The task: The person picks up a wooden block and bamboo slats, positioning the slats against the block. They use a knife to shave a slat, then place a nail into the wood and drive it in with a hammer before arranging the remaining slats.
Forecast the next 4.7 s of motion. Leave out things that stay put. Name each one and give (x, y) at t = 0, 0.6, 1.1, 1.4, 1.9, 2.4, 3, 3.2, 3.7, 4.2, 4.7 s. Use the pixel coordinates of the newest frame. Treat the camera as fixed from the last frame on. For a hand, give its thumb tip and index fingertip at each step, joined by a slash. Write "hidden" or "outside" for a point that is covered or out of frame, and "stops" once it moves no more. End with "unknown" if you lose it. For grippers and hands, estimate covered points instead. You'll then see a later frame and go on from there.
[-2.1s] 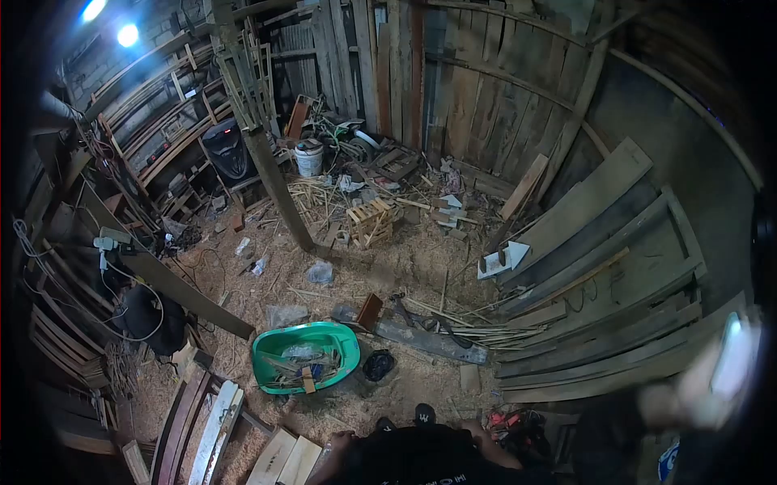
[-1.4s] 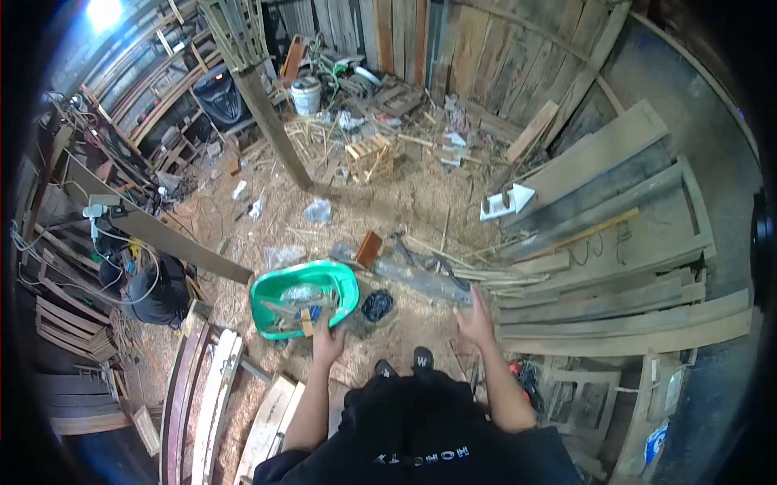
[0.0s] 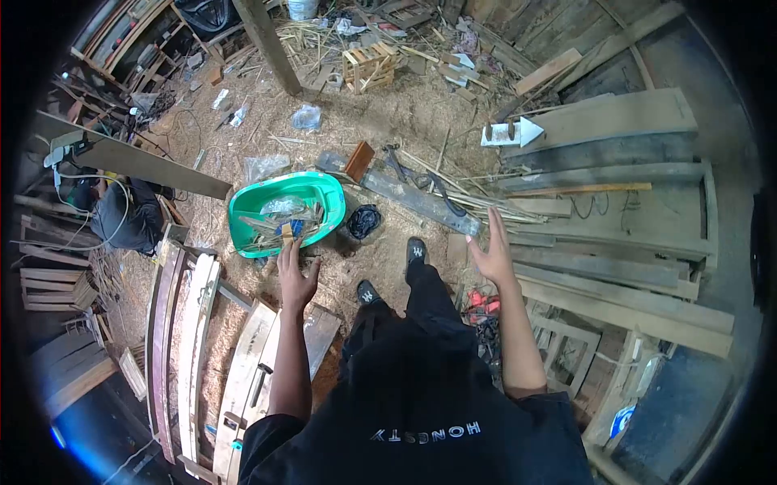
reddish wooden block frame with attached bamboo slats: (359, 161) (359, 161) (359, 161) (359, 161) (359, 161) (360, 161) (365, 163) (366, 164) (371, 167) (371, 170) (371, 175)
left hand: (317, 261)/(298, 240) (362, 186)/(345, 165) (350, 167)/(339, 151) (354, 172)/(345, 160) (352, 170)/(344, 160) (355, 168)/(346, 163) (360, 174)/(354, 166) (361, 175)/(355, 168) (363, 182)/(361, 172) (362, 185)/(364, 176) (360, 189)/(364, 180)

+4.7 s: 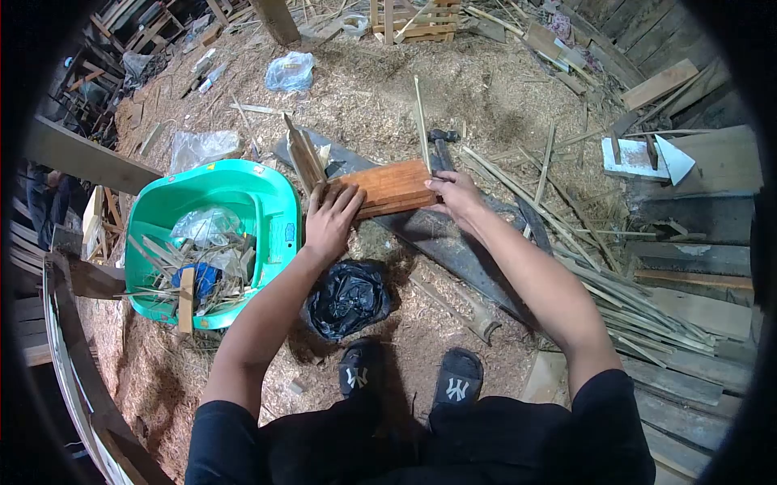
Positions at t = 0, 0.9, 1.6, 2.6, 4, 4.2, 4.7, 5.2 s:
reddish wooden block frame with attached bamboo slats: (384, 183) (413, 157) (413, 166) stops
short flat bamboo slat: (323, 159) (323, 159) (323, 159) (323, 159) (321, 171) (317, 174) (333, 155) (336, 152)
left hand: (348, 216)/(361, 192) (384, 208)/(374, 183) (390, 221)/(388, 189) (369, 236)/(364, 198) (319, 195)/(305, 185) (332, 198)/(316, 189) (331, 175)/(336, 178) (330, 167)/(338, 168)
right hand: (425, 182)/(433, 176) (444, 171)/(442, 155) (428, 191)/(432, 166) (441, 220)/(454, 188) (441, 232)/(447, 225) (444, 228)/(449, 222) (452, 226)/(456, 223) (458, 226)/(460, 224)

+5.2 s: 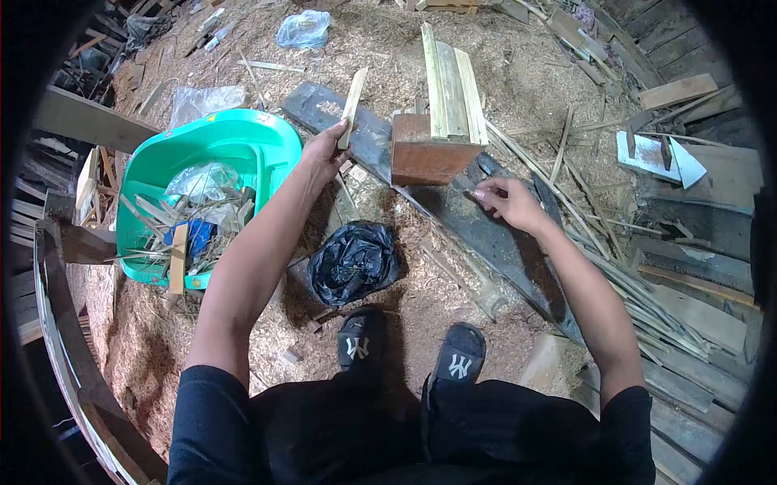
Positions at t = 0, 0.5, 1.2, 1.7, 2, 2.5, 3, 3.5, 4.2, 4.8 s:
short flat bamboo slat: (351, 108) (345, 110) (350, 116) (350, 131) (352, 135) (355, 155) (351, 176) (377, 234) (493, 211) (493, 204)
left hand: (345, 122)/(353, 124) (348, 124)/(346, 126) (351, 131)/(352, 136) (349, 146)/(352, 146) (354, 151)/(352, 150) (359, 176)/(356, 176) (355, 193)/(348, 191) (365, 250)/(366, 243) (476, 231)/(477, 222) (481, 214)/(479, 214)
right hand: (477, 194)/(478, 193) (477, 192)/(480, 193) (477, 195)/(480, 195) (479, 194)/(482, 189) (483, 192)/(487, 184) (488, 202)/(493, 189) (492, 208)/(497, 194) (520, 225)/(525, 209) (557, 237)/(560, 228) (553, 231)/(557, 224)

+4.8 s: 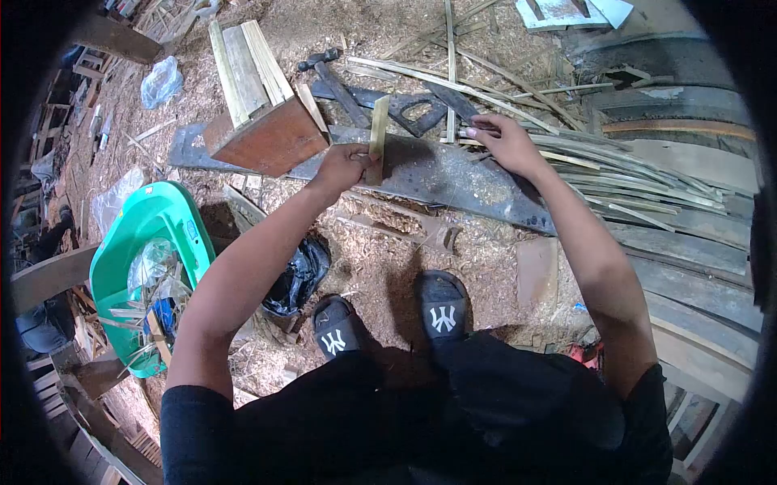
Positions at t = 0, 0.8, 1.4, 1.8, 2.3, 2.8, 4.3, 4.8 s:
short flat bamboo slat: (378, 139) (407, 118) (386, 126) (366, 155) (378, 154) (380, 154) (386, 144) (389, 140)
long dark knife with black handle: (469, 113) (469, 113) (469, 113) (485, 131) (490, 139) (407, 153) (405, 137) (392, 148)
left hand: (377, 155)/(379, 155) (386, 127)/(388, 129) (396, 110)/(392, 117) (354, 147)/(353, 150) (373, 156)/(364, 142) (385, 158)/(375, 152) (373, 131)/(376, 143) (372, 125)/(376, 136)
right hand: (468, 132)/(473, 121) (409, 115)/(412, 118) (405, 143)/(401, 137) (495, 150)/(499, 141) (504, 172)/(516, 159) (427, 209)/(432, 215) (424, 191)/(431, 192) (418, 196)/(427, 198)

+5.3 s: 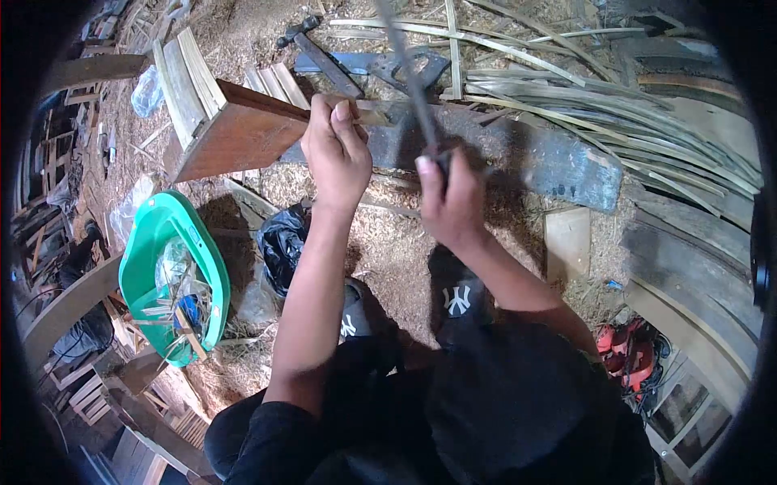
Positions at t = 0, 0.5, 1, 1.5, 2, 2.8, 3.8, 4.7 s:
short flat bamboo slat: (363, 116) (364, 117) (366, 121) (369, 124) (355, 135) (351, 139) (350, 136) (359, 136)
long dark knife with black handle: (416, 97) (396, 102) (410, 125) (412, 110) (402, 146) (389, 128) (391, 113) (402, 114)
left hand: (338, 101)/(350, 109) (341, 99)/(351, 106) (342, 105)/(352, 113) (338, 110)/(349, 120) (321, 129)/(333, 130) (308, 136)/(328, 143) (309, 131)/(325, 133) (334, 127)/(343, 132)
right hand: (418, 160)/(429, 165) (409, 161)/(428, 169) (409, 174)/(426, 178) (421, 166)/(439, 173) (410, 195)/(428, 198) (416, 187)/(429, 197) (404, 174)/(419, 173) (417, 171)/(424, 177)

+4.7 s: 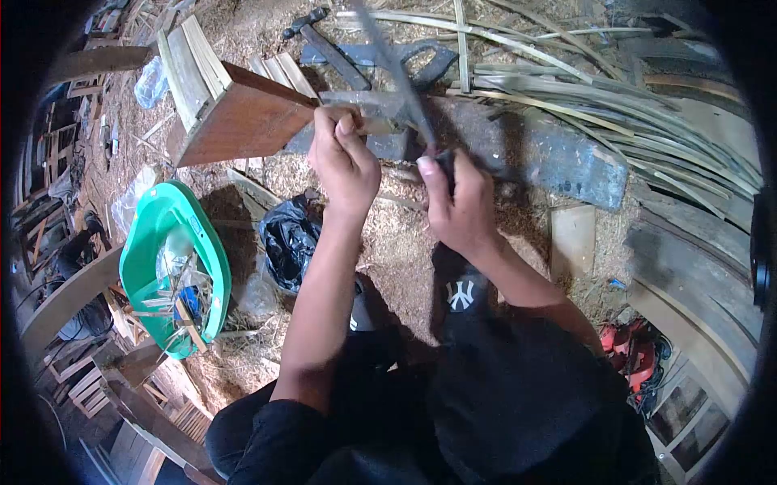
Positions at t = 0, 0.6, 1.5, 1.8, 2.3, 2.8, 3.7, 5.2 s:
short flat bamboo slat: (365, 125) (360, 134) (353, 139) (352, 140) (357, 142) (360, 139) (357, 151) (354, 158)
long dark knife with black handle: (410, 102) (414, 106) (384, 122) (378, 123) (397, 134) (398, 117) (395, 130) (393, 146)
left hand: (341, 115)/(350, 121) (331, 128)/(339, 130) (315, 136)/(329, 135) (314, 135)/(327, 136) (320, 142)/(333, 145) (328, 135)/(337, 142) (323, 146)/(334, 144) (315, 151)/(328, 152)
right hand: (425, 161)/(431, 167) (429, 169)/(433, 176) (408, 186)/(422, 187) (406, 183)/(420, 185) (404, 188)/(413, 189) (409, 184)/(425, 183) (409, 195)/(423, 197) (414, 209)/(432, 203)

